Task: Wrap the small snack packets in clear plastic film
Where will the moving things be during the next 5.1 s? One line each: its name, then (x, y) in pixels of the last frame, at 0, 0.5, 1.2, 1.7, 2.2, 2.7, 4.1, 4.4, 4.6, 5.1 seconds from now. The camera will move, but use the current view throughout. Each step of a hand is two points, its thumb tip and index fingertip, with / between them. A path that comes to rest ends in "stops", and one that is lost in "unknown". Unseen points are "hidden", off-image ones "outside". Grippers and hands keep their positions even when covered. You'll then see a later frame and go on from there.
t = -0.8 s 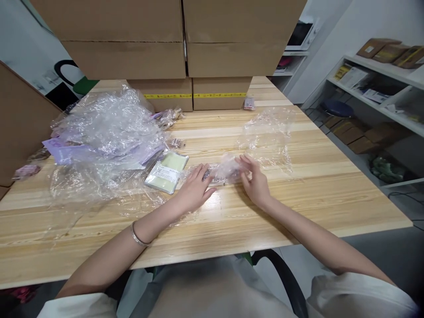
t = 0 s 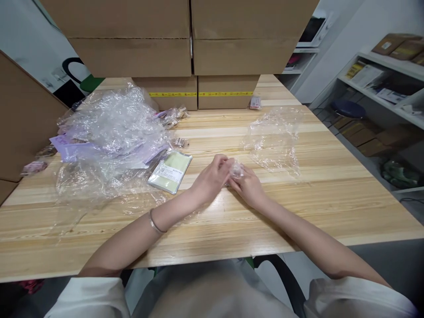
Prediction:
snack packet bundled in clear film: (235, 171) (233, 169) (242, 179) (299, 83) (254, 88) (265, 95) stops
clear plastic film sheet: (273, 140) (273, 140) (273, 140) (273, 140) (273, 140) hidden hidden (241, 170) (235, 167) (237, 189)
left hand: (227, 173)/(234, 164) (235, 192)/(243, 173) (235, 181)/(233, 169) (201, 174)/(203, 171) (205, 179)/(210, 176) (208, 182)/(213, 182) unknown
right hand: (228, 178)/(226, 181) (236, 194)/(235, 167) (243, 177)/(236, 161) (286, 98)/(284, 100) (255, 94)/(258, 94) unknown

